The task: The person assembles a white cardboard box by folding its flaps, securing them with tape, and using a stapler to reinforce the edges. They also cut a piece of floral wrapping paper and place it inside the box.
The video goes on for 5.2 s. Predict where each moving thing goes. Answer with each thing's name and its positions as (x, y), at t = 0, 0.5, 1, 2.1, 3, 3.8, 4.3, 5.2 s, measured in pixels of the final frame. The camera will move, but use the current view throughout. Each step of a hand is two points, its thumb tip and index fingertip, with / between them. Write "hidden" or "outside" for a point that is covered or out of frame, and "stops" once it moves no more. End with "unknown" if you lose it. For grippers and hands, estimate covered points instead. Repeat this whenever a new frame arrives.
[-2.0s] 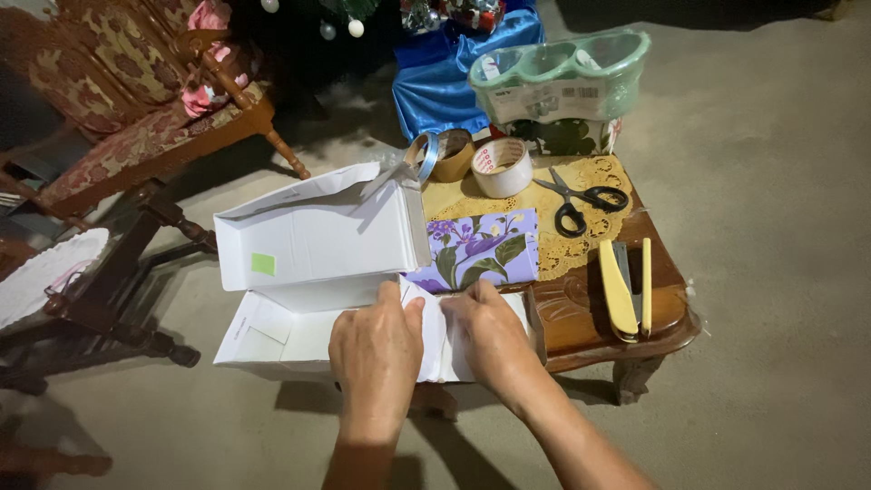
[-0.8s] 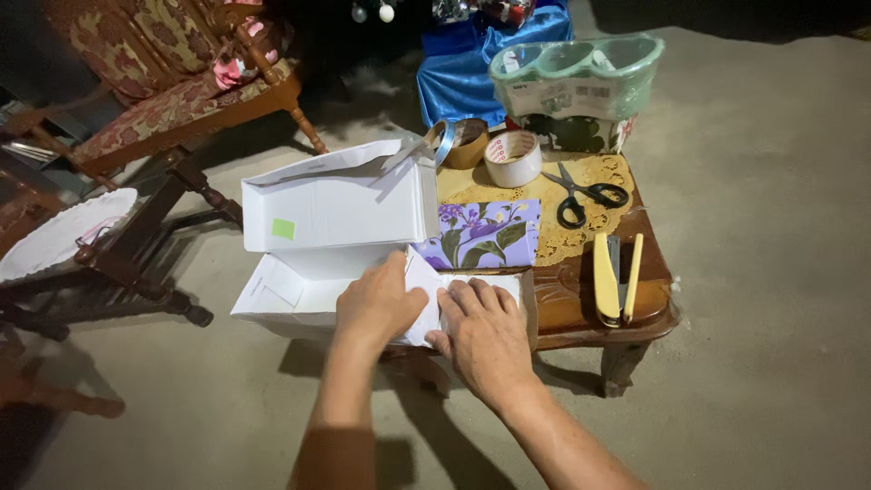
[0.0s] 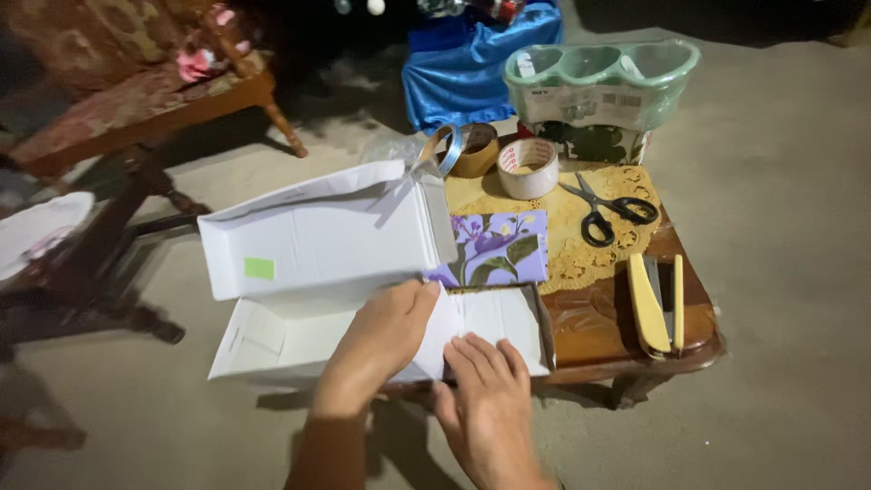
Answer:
white cardboard box: (338, 293) (319, 287) (321, 283) (342, 276) (331, 277) (336, 282) (330, 281) (342, 280)
yellow stapler: (656, 305) (656, 305) (656, 305) (659, 279) hidden hidden hidden (398, 285)
left hand: (429, 288)/(418, 309) (433, 302)/(426, 326) (438, 283)/(433, 306) (424, 307)/(410, 315) (433, 312)/(412, 311) (443, 322)/(420, 317) (436, 317)/(425, 300) (432, 325)/(407, 320)
right hand: (442, 387)/(453, 349) (412, 361)/(443, 331) (413, 338)/(441, 300) (639, 305)/(680, 280) (436, 304)/(421, 284) (426, 317)/(429, 305) (427, 317)/(407, 287) (424, 238)/(401, 275)

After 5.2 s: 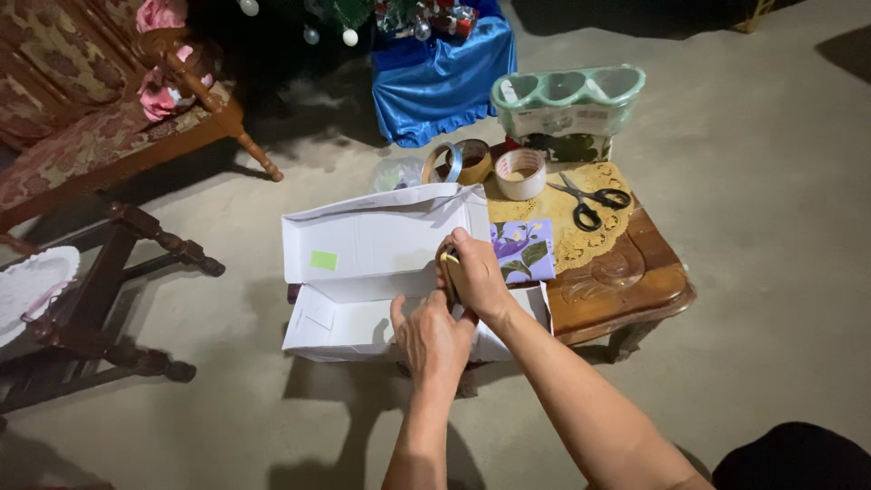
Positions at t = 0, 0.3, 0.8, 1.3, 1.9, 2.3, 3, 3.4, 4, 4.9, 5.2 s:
white cardboard box: (388, 278) (385, 278) (380, 274) (383, 273) (377, 276) (375, 279) (368, 277) (371, 277) (371, 274) (372, 279) (367, 284)
yellow stapler: (448, 272) (439, 270) (499, 237) (561, 254) (624, 271) stops
purple floral wrapping paper roll: (517, 249) (517, 249) (517, 249) (517, 249) (517, 249) (517, 249) (517, 249) (517, 249) (495, 223) (514, 137) (508, 66)
left hand: (473, 304)/(450, 304) (462, 309)/(449, 310) (470, 337)/(430, 290) (459, 326)/(442, 322) (462, 307)/(444, 282) (462, 320)/(453, 291) (453, 307)/(447, 276) (459, 288)/(440, 297) (455, 299)/(432, 312) (446, 314)/(426, 320) (444, 313)/(428, 318)
right hand: (460, 231)/(439, 266) (449, 235)/(438, 273) (533, 177)/(500, 202) (576, 230)/(616, 234) (523, 303)/(559, 297) (503, 320)/(505, 310) (486, 328)/(479, 292) (508, 278)/(532, 254) (498, 223)/(497, 223) (562, 151)/(566, 156) (644, 107)/(656, 110)

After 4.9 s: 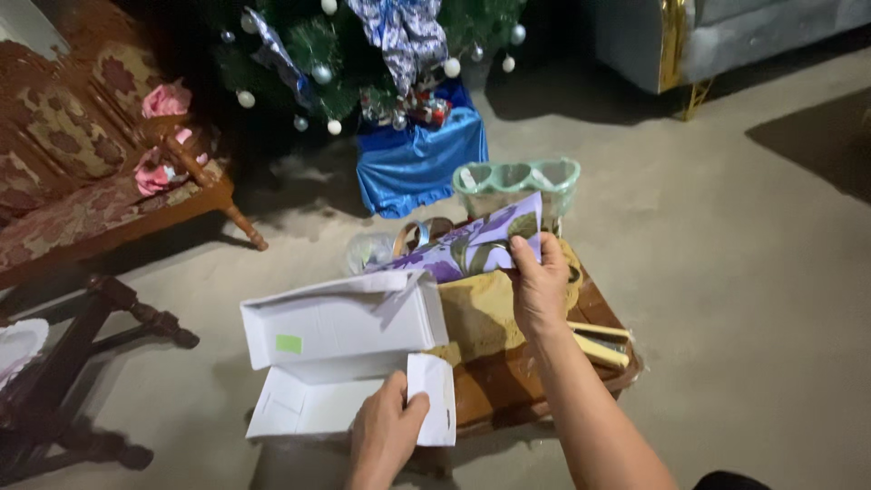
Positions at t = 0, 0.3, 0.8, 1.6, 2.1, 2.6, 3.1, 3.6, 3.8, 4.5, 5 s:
white cardboard box: (347, 362) (342, 366) (346, 360) (342, 356) (347, 350) (334, 349) (341, 352) (341, 354) (340, 358) (348, 353) (346, 353)
purple floral wrapping paper roll: (456, 250) (443, 208) (431, 227) (414, 272) (407, 317) stops
left hand: (419, 396)/(400, 402) (418, 393)/(403, 399) (426, 379)/(409, 385) (423, 358)/(411, 364) (447, 371)/(422, 351) (432, 397)/(421, 382) (434, 394)/(433, 382) (442, 395)/(439, 358) (441, 393)/(453, 369) (434, 348)/(439, 353) (430, 335)/(438, 337)
right hand: (517, 240)/(521, 243) (578, 209)/(587, 211) (503, 245)/(509, 245) (501, 327)/(512, 297) (469, 394)/(463, 381) (463, 378)/(460, 369) (471, 384)/(471, 378) (462, 413)/(455, 364) (454, 407)/(437, 360) (431, 379)/(442, 344) (440, 362)/(443, 330)

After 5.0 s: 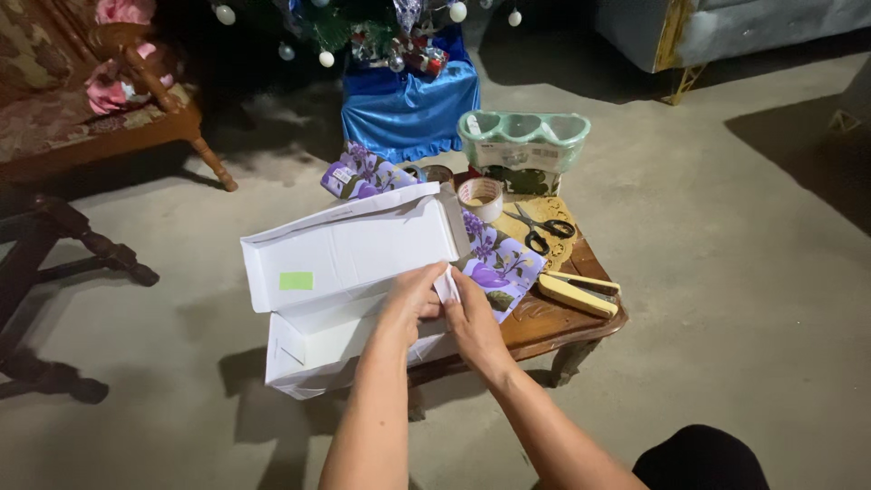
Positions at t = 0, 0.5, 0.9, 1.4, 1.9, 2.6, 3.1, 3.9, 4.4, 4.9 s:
white cardboard box: (357, 286) (358, 286) (359, 286) (362, 286) (360, 282) (388, 257) (382, 257) (372, 271) (381, 273) (390, 277)
purple floral wrapping paper roll: (460, 237) (460, 237) (460, 237) (460, 237) (460, 237) (460, 237) (524, 244) (495, 216) stops
left hand: (441, 275)/(447, 278) (440, 274)/(443, 271) (441, 284)/(439, 288) (435, 264)/(444, 281) (454, 282)/(449, 286) (440, 305)/(432, 297) (423, 308)/(413, 299) (414, 321)/(409, 315) (419, 332)/(408, 322) (423, 343)/(421, 337)
right hand: (451, 300)/(454, 271) (460, 298)/(455, 276) (453, 299)/(453, 279) (451, 300)/(448, 277) (458, 323)/(466, 291) (470, 326)/(466, 298) (479, 310)/(473, 300) (450, 309)/(450, 312) (474, 314)/(463, 308) (470, 324)/(468, 323)

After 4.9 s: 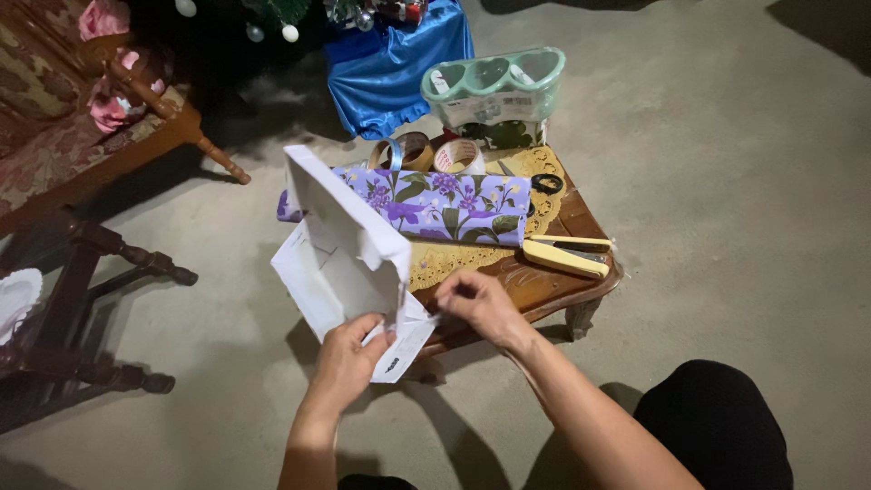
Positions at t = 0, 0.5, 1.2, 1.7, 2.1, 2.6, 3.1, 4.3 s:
white cardboard box: (348, 269) (356, 264) (369, 264) (379, 258) (385, 258) (383, 257) (368, 245) (341, 245)
left hand: (389, 332)/(391, 324) (394, 338)/(395, 324) (408, 351)/(411, 342) (411, 354)/(421, 346) (412, 353)/(420, 344) (433, 336)/(436, 333) (418, 288)/(413, 290) (377, 343)/(360, 315)
right hand: (442, 304)/(441, 302) (447, 329)/(447, 327) (448, 324)/(442, 317) (443, 321)/(442, 309) (482, 327)/(467, 318) (469, 355)/(455, 338) (475, 316)/(471, 286) (390, 327)/(354, 295)

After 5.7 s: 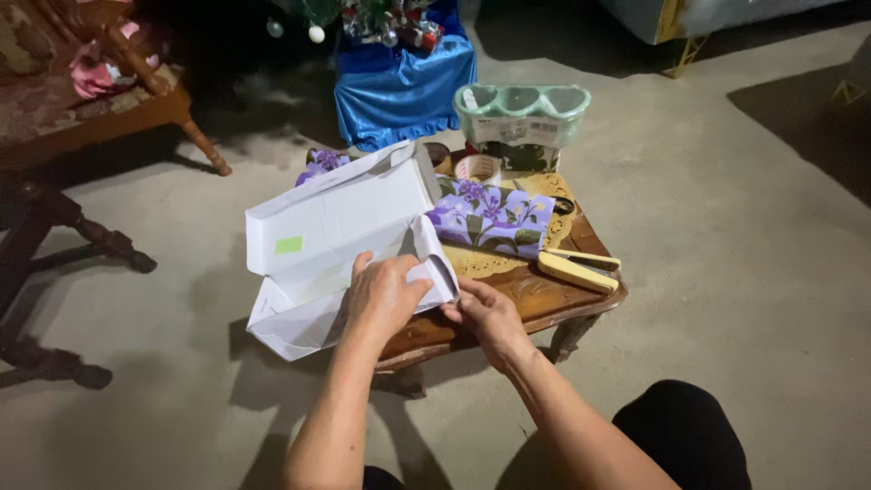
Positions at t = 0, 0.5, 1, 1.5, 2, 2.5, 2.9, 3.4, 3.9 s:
white cardboard box: (347, 256) (352, 248) (345, 251) (342, 252) (333, 265) (329, 268) (327, 270) (327, 272) (321, 283)
left hand: (431, 280)/(420, 270) (453, 295)/(446, 284) (452, 279)/(440, 270) (454, 281)/(449, 271) (445, 299)/(432, 287) (436, 301)/(429, 293) (436, 301)/(424, 292) (439, 304)/(428, 296) (436, 277)/(416, 286)
right hand: (462, 296)/(453, 281) (471, 286)/(465, 268) (466, 291)/(471, 275) (453, 286)/(461, 276) (453, 289)/(454, 286) (453, 294)/(452, 288) (456, 298)/(462, 288) (448, 301)/(455, 278) (456, 303)/(448, 290)

